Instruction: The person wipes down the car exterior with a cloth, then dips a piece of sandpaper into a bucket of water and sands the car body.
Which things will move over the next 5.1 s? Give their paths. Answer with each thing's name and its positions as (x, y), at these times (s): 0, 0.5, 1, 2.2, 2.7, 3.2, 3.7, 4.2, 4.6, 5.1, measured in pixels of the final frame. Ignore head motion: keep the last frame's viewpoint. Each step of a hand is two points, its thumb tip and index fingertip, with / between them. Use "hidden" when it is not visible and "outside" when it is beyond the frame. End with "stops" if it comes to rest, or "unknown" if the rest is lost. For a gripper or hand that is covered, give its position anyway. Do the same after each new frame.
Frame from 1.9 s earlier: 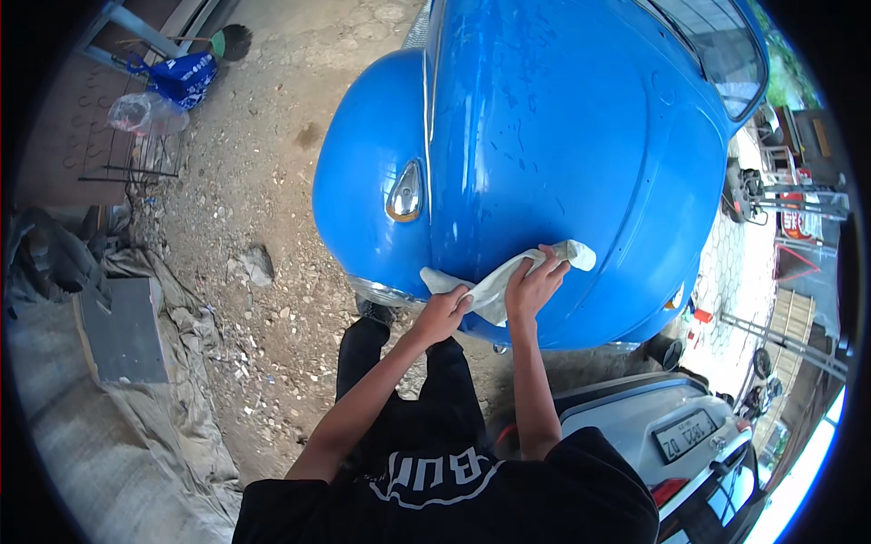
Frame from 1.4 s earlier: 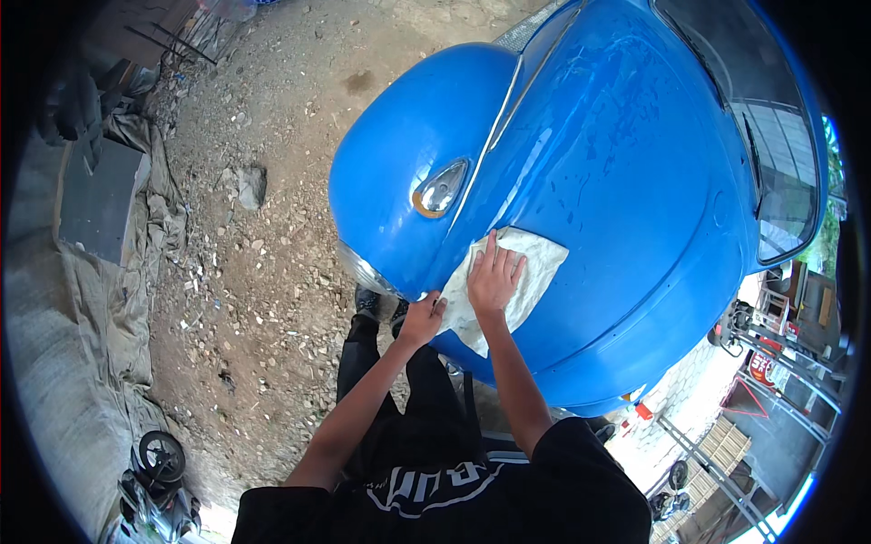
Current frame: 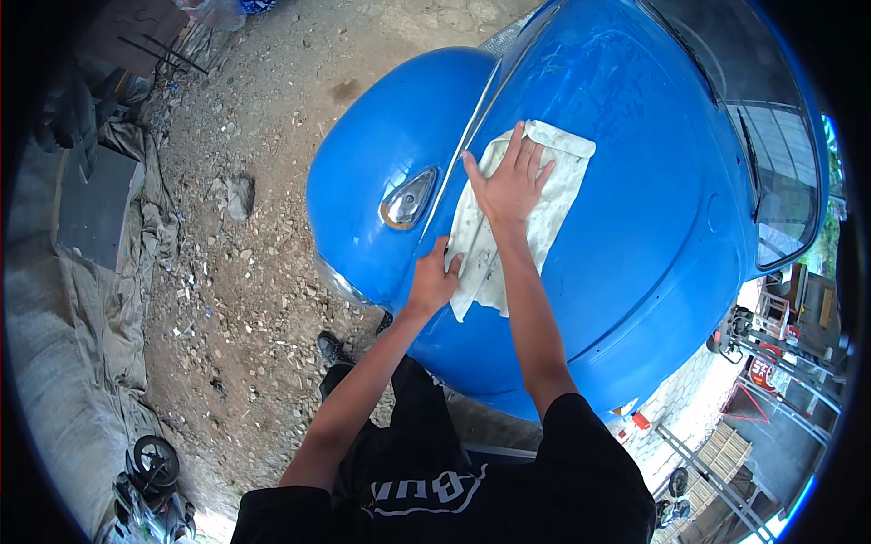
pale cream wiping cloth: (517, 220) (487, 280) (600, 133) (542, 172) (488, 254) (443, 304) (479, 306) (538, 205) (492, 265) (432, 319)
left hand: (459, 257)/(452, 241) (441, 308)/(441, 297) (551, 208)/(556, 193) (460, 177)/(455, 154) (404, 242)/(410, 223) (370, 300)/(378, 283) (444, 325)/(450, 304) (500, 252)/(494, 253) (459, 316)/(454, 316) (399, 356)/(395, 354)
right hand: (482, 152)/(523, 128) (488, 261)/(498, 226) (601, 67)/(617, 60) (488, 156)/(479, 135) (437, 260)/(430, 234) (405, 316)/(398, 294) (528, 296)/(537, 275) (530, 130)/(552, 113) (467, 209)/(485, 182) (418, 288)/(434, 268)

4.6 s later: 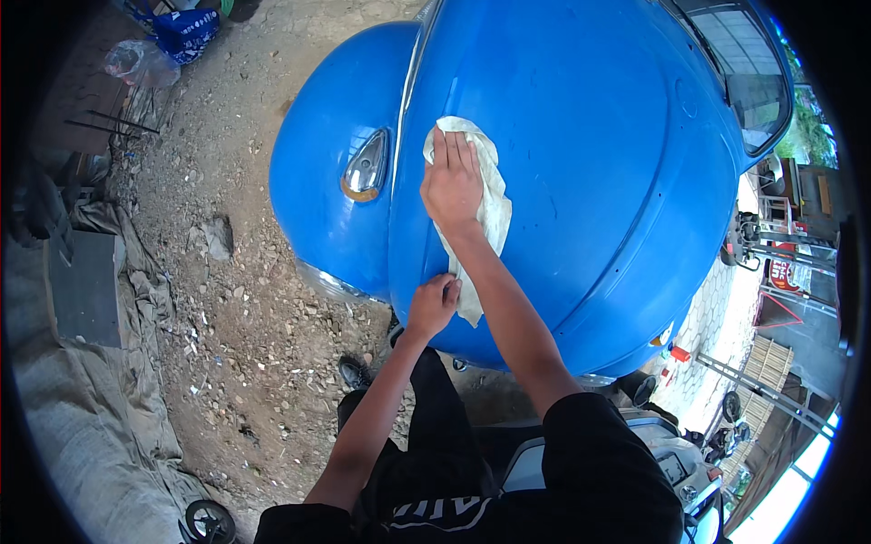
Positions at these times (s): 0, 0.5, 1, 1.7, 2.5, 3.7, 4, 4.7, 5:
pale cream wiping cloth: (475, 215) (433, 294) (415, 328) (465, 201) (430, 318) (416, 389) (438, 314) (448, 275) (442, 316)
left hand: (458, 281)/(453, 284) (410, 345)/(407, 345) (395, 370)/(392, 367) (449, 277)/(447, 281) (414, 378)/(412, 376) (400, 407)/(399, 404) (416, 371)/(415, 367) (458, 337)/(459, 330) (451, 366)/(451, 366)
right hand: (431, 164)/(440, 130) (408, 264)/(417, 237) (442, 302)/(459, 283) (417, 151)/(412, 128) (410, 316)/(404, 300) (424, 372)/(426, 354) (477, 272)/(498, 247) (424, 254)/(409, 231) (422, 315)/(414, 295)

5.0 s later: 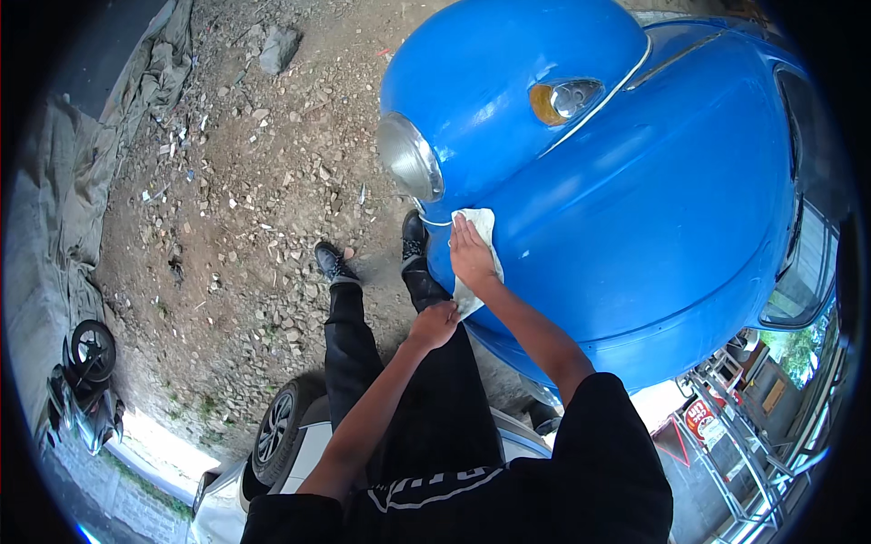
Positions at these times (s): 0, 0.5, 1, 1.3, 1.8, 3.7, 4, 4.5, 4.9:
pale cream wiping cloth: (475, 261) (408, 269) (365, 241) (239, 287) (207, 259) hidden hidden hidden hidden
left hand: (457, 313)/(453, 312) (389, 302)/(386, 300) (304, 340)/(304, 322) (207, 302)/(184, 244) (175, 185)/(167, 190) unknown
right hand: (454, 247)/(457, 224) (429, 250)/(417, 239) (479, 190)/(430, 123) (232, 262)/(215, 230) (219, 216)/(235, 174) unknown

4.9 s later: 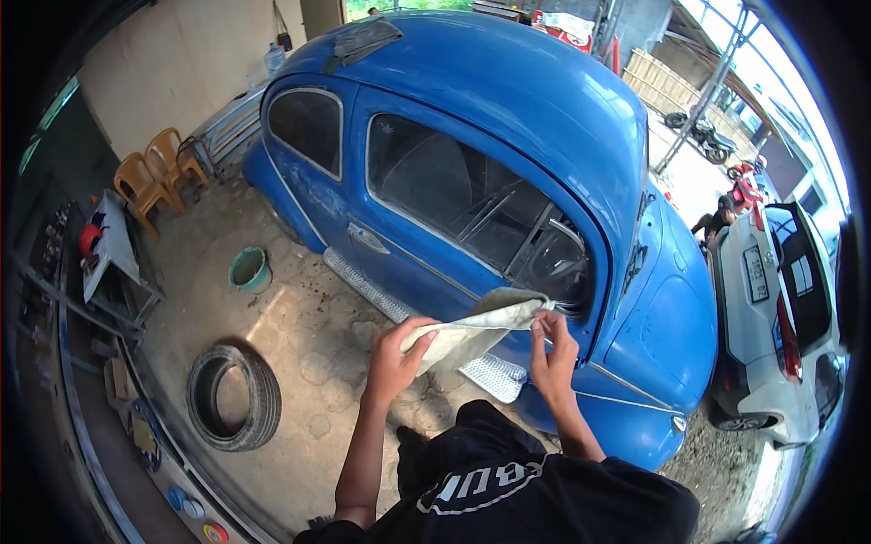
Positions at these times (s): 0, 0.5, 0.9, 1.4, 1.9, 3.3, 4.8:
pale cream wiping cloth: (474, 328) (545, 204) (531, 182) (428, 123) (452, 137) (516, 201) (473, 147)
left hand: (434, 334)/(433, 326) (512, 218)/(516, 207) (387, 114)/(386, 102) (371, 103)/(374, 89) (367, 106)/(370, 92) (365, 104)/(365, 97) (369, 125)/(372, 108)
right hand: (535, 324)/(538, 316) (541, 186)/(568, 153) (524, 181)/(533, 152) (416, 115)/(421, 91) (479, 138)/(478, 105) (541, 199)/(534, 183) (474, 158)/(461, 133)

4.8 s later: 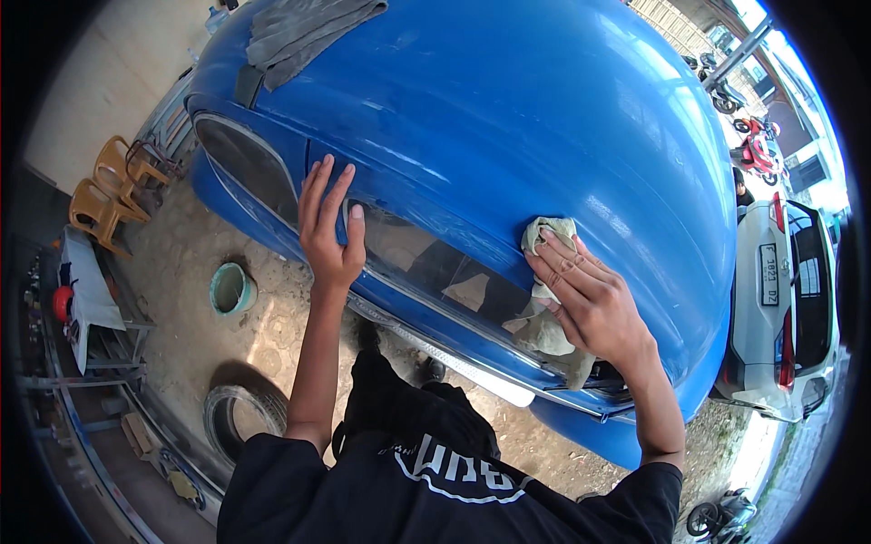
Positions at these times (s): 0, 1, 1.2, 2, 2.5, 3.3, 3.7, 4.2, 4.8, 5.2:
pale cream wiping cloth: (553, 286) (305, 171) (371, 227) (439, 226) (466, 231) (470, 169) (453, 169) (450, 194) (337, 93) (321, 148)
gray folded towel: (306, 30) (306, 30) (306, 30) outside (319, 9) stops
dark folded sandpaper piece: (248, 86) (255, 86) (246, 84) (221, 74) (221, 74) (221, 74) (221, 74) (221, 74) (179, 67) (184, 58)
left hand: (354, 206)/(353, 169) (287, 87)/(284, 70) (282, 87)/(277, 70) (319, 20)/(320, 2) (354, 78)/(366, 57) (341, 67)/(350, 55) (329, 65)/(338, 56) (272, 85)/(266, 61) (215, 88)/(221, 65) (225, 79)/(231, 60)
right hand: (551, 302)/(534, 253) (329, 154)/(305, 122) (422, 212)/(406, 168) (499, 216)/(504, 168) (565, 176)/(573, 133) (416, 130)/(397, 105) (372, 137)/(360, 119) (407, 131)/(396, 114) (284, 94)/(278, 82) (323, 156)/(309, 131)

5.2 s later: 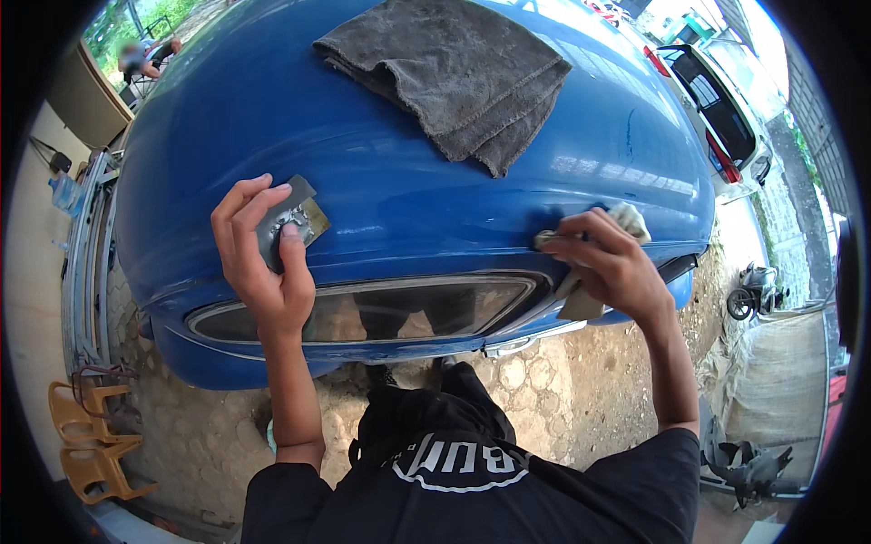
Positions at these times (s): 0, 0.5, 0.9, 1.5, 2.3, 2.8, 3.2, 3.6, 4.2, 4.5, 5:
pale cream wiping cloth: (599, 258) (569, 251) (601, 255) (555, 250) (273, 267) (218, 275) (260, 306) (407, 274) (515, 251) (585, 305) (606, 278)
dark folded sandpaper piece: (290, 220) (325, 209) (333, 213) (272, 233) (191, 364) (224, 393) (255, 385) (292, 394) (302, 413) (316, 395) (331, 395)
left hand: (281, 229)/(282, 190) (289, 217)/(295, 190) (275, 221)/(280, 192) (286, 213)/(260, 188) (211, 355)/(196, 340) (230, 382)/(226, 373) (268, 371)/(260, 363) (304, 384)/(292, 377) (319, 406)/(309, 399) (325, 385)/(315, 380) (338, 390)/(326, 382)
right hand: (570, 261)/(546, 245) (473, 264)/(440, 253) (518, 259)/(500, 240) (484, 261)/(454, 241) (211, 284)/(201, 276) (174, 297)/(175, 292) (315, 255)/(300, 239) (423, 209)/(415, 193) (446, 249)/(432, 226) (623, 251)/(627, 240) (616, 249)/(630, 237)

